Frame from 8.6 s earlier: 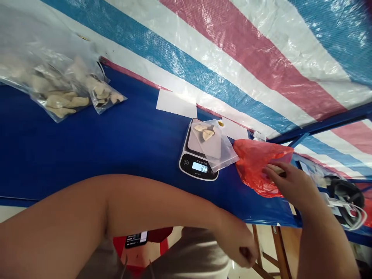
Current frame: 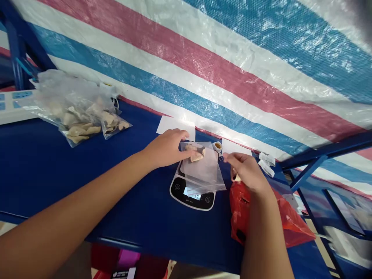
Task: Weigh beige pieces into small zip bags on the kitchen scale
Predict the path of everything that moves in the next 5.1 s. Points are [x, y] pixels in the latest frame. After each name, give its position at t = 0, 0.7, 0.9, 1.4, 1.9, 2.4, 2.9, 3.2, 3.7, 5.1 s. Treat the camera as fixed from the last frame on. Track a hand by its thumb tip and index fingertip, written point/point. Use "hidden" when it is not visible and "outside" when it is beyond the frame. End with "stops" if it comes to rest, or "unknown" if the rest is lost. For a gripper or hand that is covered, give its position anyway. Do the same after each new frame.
small clear zip bag: [202, 167] [217, 156] [224, 150] [198, 146] [194, 147] [200, 147] [205, 148] [212, 154] [210, 146] [209, 141]
large beige piece with dark rind: [196, 157] [196, 157] [196, 157] [196, 157] [231, 186] [235, 169] [232, 156] [228, 153] [211, 148] [193, 137]
beige piece with dark edge: hidden hidden hidden hidden hidden [244, 183] [233, 173] hidden hidden hidden
small beige piece: [191, 148] [219, 175] [224, 176] stops
left hand: [195, 152]/[189, 142] [220, 145]/[213, 136] [229, 146]/[223, 144] [196, 130]/[193, 133] [189, 131]/[186, 135] [190, 133]/[189, 134] [194, 136]/[192, 139] [205, 144]/[202, 147] [203, 142]/[215, 147] [207, 137]/[208, 137]
right hand: [222, 154]/[227, 163] [231, 154]/[227, 157] [239, 151]/[234, 153] [222, 178]/[233, 178] [229, 185]/[229, 185] [233, 166]/[230, 166] [230, 151]/[227, 150] [228, 152]/[233, 155] [213, 163]/[212, 146] outside/[124, 254]

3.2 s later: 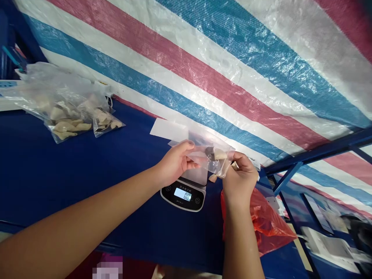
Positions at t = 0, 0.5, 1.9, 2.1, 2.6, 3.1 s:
small clear zip bag: [203, 157] [201, 149] [200, 145] stops
large beige piece with dark rind: [218, 154] [203, 149] [187, 139] stops
left hand: [198, 145]/[194, 149] [196, 144]/[207, 150] [199, 140]/[201, 140] stops
right hand: [219, 154]/[223, 157] [204, 163]/[204, 148] outside/[104, 264] outside/[117, 253] outside/[120, 253] outside/[113, 255]

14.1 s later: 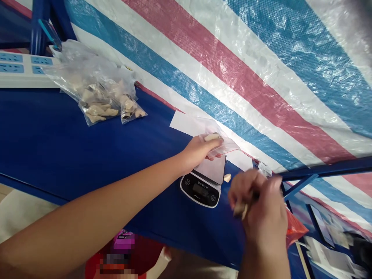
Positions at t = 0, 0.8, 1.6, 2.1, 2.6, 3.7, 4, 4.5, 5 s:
small clear zip bag: [219, 142] [213, 125] [212, 128] [217, 136] [230, 143] [218, 163] stops
large beige piece with dark rind: [212, 137] [210, 134] [211, 139] [206, 139] [224, 145] [208, 161] stops
beige piece with dark edge: [241, 209] [226, 151] [229, 147] [218, 147] [233, 153] [213, 161] stops
left hand: [226, 140]/[225, 142] [224, 140]/[218, 135] [236, 156]/[224, 156] [240, 172]/[225, 177] [200, 115]/[198, 124] [197, 122]/[193, 129] stops
right hand: [225, 191]/[223, 205] [227, 152]/[231, 160] [232, 153]/[234, 152] [236, 163]/[221, 157] [247, 157]/[241, 164] [240, 180]/[238, 180] [226, 182]/[227, 175] [236, 176]/[239, 182] [295, 249]/[299, 273]

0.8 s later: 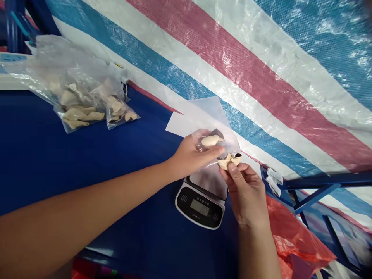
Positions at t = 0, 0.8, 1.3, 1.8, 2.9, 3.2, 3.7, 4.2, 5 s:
small clear zip bag: [214, 130] [212, 134] [219, 144] [235, 152] [221, 175] stops
red plastic bag: [294, 240] [294, 240] [294, 240] [294, 240] [294, 240] [294, 240] [294, 240] [294, 240] [300, 233]
large beige piece with dark rind: [211, 140] [212, 147] [205, 147] [228, 153] [209, 172] stops
beige piece with dark edge: [230, 161] [233, 157] [221, 157] [239, 163] [215, 172] stops
left hand: [227, 150]/[220, 142] [243, 172]/[227, 169] [250, 195]/[229, 198] [198, 119]/[196, 130] [195, 126]/[190, 134] [195, 126]/[190, 134] [195, 126]/[191, 134] [195, 126]/[192, 134] outside
right hand: [231, 164]/[236, 172] [237, 167]/[240, 164] [243, 181]/[224, 170] [257, 170]/[249, 178] [246, 193]/[245, 192] [230, 197]/[231, 186] [242, 188]/[245, 194] outside [321, 249]/[290, 223]

